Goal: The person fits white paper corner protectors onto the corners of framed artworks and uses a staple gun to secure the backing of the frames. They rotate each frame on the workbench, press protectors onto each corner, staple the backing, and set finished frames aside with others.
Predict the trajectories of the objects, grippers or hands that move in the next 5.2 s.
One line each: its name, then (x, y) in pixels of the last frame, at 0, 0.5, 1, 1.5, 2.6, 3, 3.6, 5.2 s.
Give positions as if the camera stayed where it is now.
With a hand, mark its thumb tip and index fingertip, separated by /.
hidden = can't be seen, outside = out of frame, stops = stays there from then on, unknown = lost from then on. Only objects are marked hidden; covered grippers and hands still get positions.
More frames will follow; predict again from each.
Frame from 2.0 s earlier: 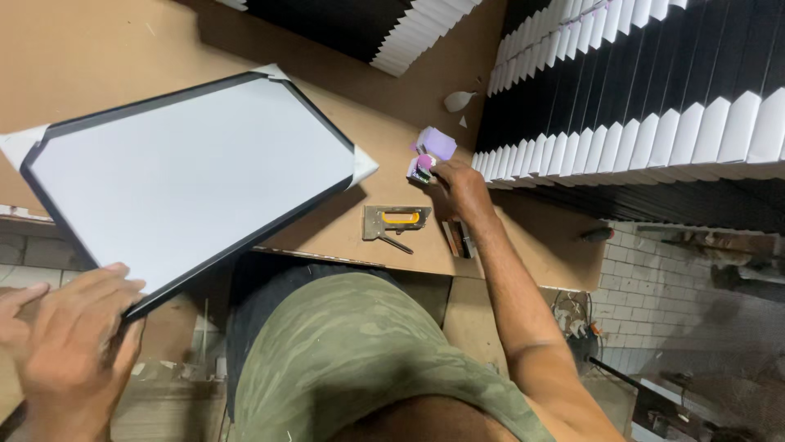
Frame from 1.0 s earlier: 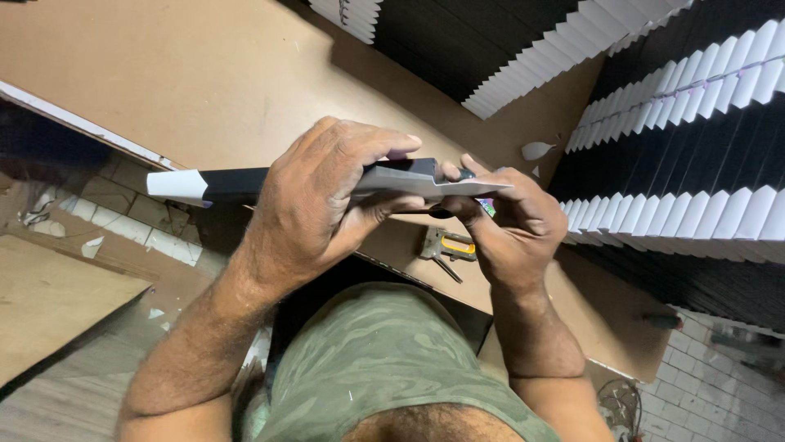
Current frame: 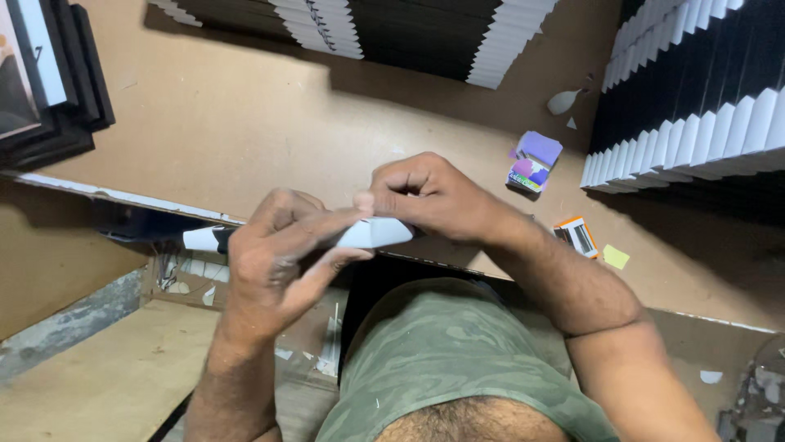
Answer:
framed picture of blue vases: (307, 239) (296, 178) (299, 179) (297, 180) outside outside outside outside
metal and yellow staple gun: (484, 229) (486, 229) (438, 227) (429, 226) (468, 209) stops
white paper corner protector: (374, 231) (379, 202) (387, 208) (385, 208) hidden hidden hidden hidden
left hand: (361, 248)/(353, 202) (385, 220)/(374, 211) (401, 219)/(394, 205) (398, 226)/(388, 206) outside outside outside outside
right hand: (372, 205)/(388, 227) (469, 252)/(478, 221) (413, 231)/(432, 227) (392, 226)/(413, 221) (201, 144)/(235, 67) (190, 131)/(228, 53) (190, 124)/(231, 50) outside

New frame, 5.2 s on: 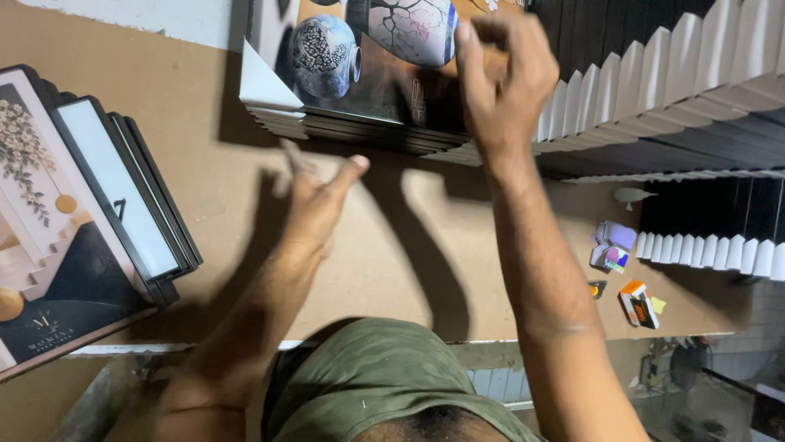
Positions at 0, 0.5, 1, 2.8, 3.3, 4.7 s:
framed picture of blue vases: (380, 43) (346, 7) hidden hidden hidden hidden
framed picture of arch and plants: (43, 227) (43, 227) (43, 227) (548, 400) (552, 376) outside
left hand: (357, 155)/(288, 128) (400, 74)/(410, 81) (370, 146)/(346, 135) (574, 410)/(572, 391) (558, 400)/(558, 381) outside

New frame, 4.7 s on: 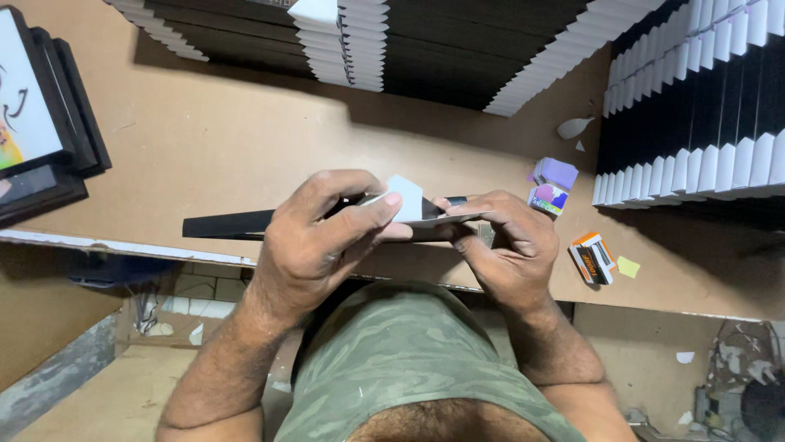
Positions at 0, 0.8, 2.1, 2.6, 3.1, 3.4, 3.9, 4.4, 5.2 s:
framed picture of arch and plants: (325, 223) (427, 236) (342, 224) (343, 220) (419, 308) (399, 309) (385, 303) (390, 319) (424, 279)
metal and yellow staple gun: (483, 233) (483, 233) (463, 240) (509, 246) stops
white paper corner protector: (407, 206) (419, 216) (436, 232) (436, 234) (524, 244) (545, 256) hidden hidden (518, 185)
white paper corner protector: hidden hidden hidden hidden hidden (562, 158) (489, 243) (483, 246) (467, 235)
left hand: (396, 235)/(392, 204) (419, 237)/(412, 204) (454, 239)/(443, 230) (360, 309)/(359, 301) (373, 360)/(370, 335) (457, 279)/(447, 249) (480, 264)/(448, 231) (490, 284)/(478, 268) (470, 258)/(460, 226)
right hand: (455, 235)/(455, 206) (481, 201)/(488, 199) (442, 254)/(459, 240) (522, 221)/(540, 202) (576, 193)/(566, 187) (612, 173)/(608, 175) (528, 234)/(530, 213) (530, 247)/(532, 225) (524, 206)/(531, 205)

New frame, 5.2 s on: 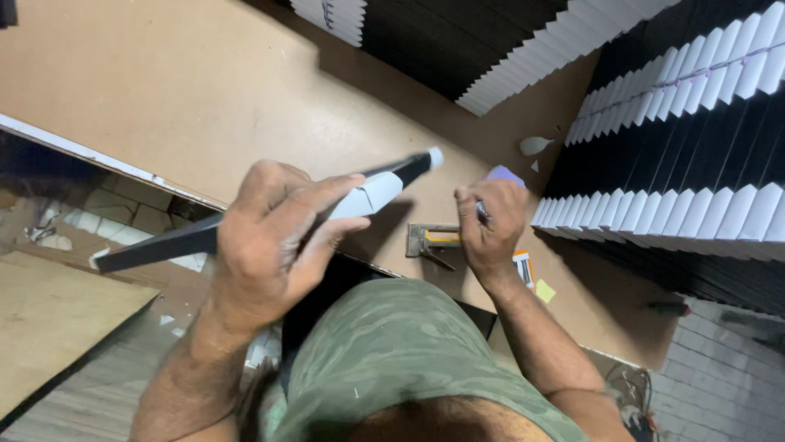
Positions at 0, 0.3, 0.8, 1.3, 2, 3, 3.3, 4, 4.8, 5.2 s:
framed picture of arch and plants: (282, 215) (278, 190) (275, 192) (272, 192) (272, 203) (291, 228) (291, 236) (308, 253) (272, 176) (267, 175)
metal and yellow staple gun: (435, 241) (433, 243) (411, 231) (408, 233) (444, 249) (444, 249) (444, 249) (436, 249) (423, 249) (378, 233)
white paper corner protector: (434, 157) (345, 103) (344, 111) (343, 109) (348, 112) hidden hidden hidden (171, 129) (174, 130)
white paper corner protector: (368, 196) (390, 211) (384, 212) (384, 213) (433, 179) hidden hidden hidden (289, 75) (296, 83)
white paper corner protector: hidden hidden hidden hidden hidden (391, 214) (368, 224) (397, 266) (372, 215) (372, 216)
left hand: (367, 223)/(361, 183) (400, 219)/(395, 208) (400, 226)/(398, 210) (393, 229)/(390, 209) (220, 312)/(230, 296) (383, 237)/(352, 188) (375, 245)/(343, 238) (402, 281)/(401, 238) (386, 223)/(379, 211) (385, 226)/(378, 214)
right hand: (453, 198)/(461, 200) (429, 268)/(437, 236) (396, 238)/(416, 236) (382, 234)/(408, 233) (493, 216)/(504, 198) (428, 219)/(437, 204) (415, 229)/(422, 220) (388, 220)/(397, 242) (423, 255)/(438, 251) (382, 237)/(404, 234)

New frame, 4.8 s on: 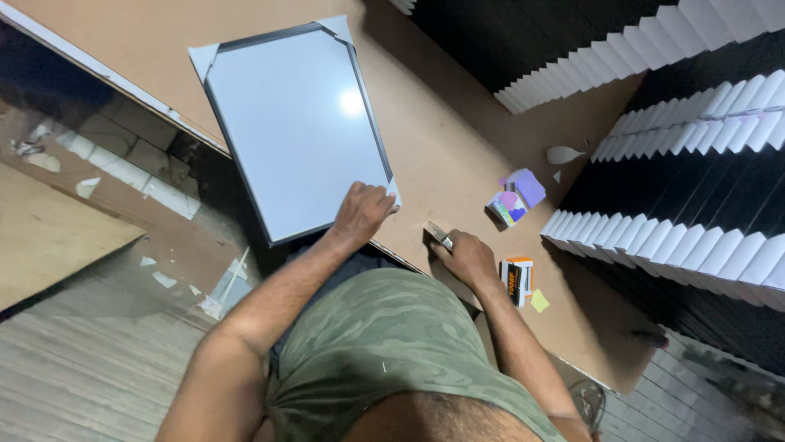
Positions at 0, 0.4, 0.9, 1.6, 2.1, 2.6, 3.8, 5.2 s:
framed picture of arch and plants: (298, 133) (293, 131) (296, 132) (341, 214) (333, 196) (342, 193) (353, 144) (310, 136)
metal and yellow staple gun: (443, 238) (410, 213) (421, 231) (454, 253) (454, 253) (454, 253) (459, 239) (458, 235)
white paper corner protector: (201, 59) (204, 61) (204, 59) (187, 174) (186, 183) (196, 179) (201, 161) (219, 198)
white paper corner protector: (336, 27) (342, 38) (339, 28) (350, 168) hidden hidden (331, 103) (226, 56)
white paper corner protector: (392, 194) (393, 195) (391, 197) (501, 222) hidden hidden (495, 116) (405, 81)
white paper corner protector: hidden hidden hidden hidden (536, 197) (482, 203) (453, 180) (403, 204)
left hand: (406, 205)/(402, 192) (404, 208)/(400, 194) (367, 225)/(359, 194) (298, 248)/(308, 235) (471, 265)/(473, 160) (461, 214)/(453, 195) (429, 203)/(440, 175) (368, 215)/(363, 203)
right hand: (433, 245)/(449, 244) (398, 219)/(419, 220) (408, 230)/(436, 222) (531, 212)/(529, 201) (566, 234)/(579, 214) (516, 221)/(532, 202) (451, 240)/(470, 222) (430, 227)/(456, 216)

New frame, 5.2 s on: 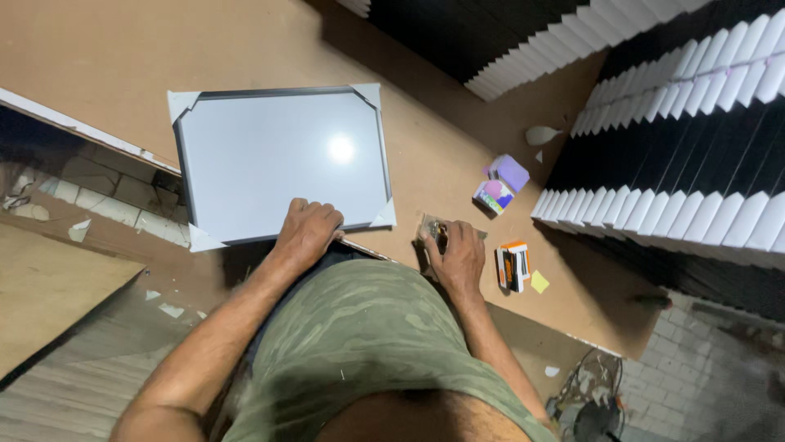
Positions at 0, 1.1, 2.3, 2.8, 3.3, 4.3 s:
framed picture of arch and plants: (282, 163) outside outside outside outside outside
white paper corner protector: (202, 239) outside outside outside outside outside
white paper corner protector: (182, 103) outside outside outside outside outside
white paper corner protector: (368, 93) outside hidden hidden hidden hidden
white paper corner protector: (385, 216) outside outside outside outside outside
left hand: (354, 231)/(346, 219) outside outside outside outside (6, 36)/(78, 66)
right hand: (416, 232)/(441, 216) (254, 26)/(300, 12) (224, 97)/(307, 59) (216, 90)/(303, 51) (213, 90)/(293, 47) outside

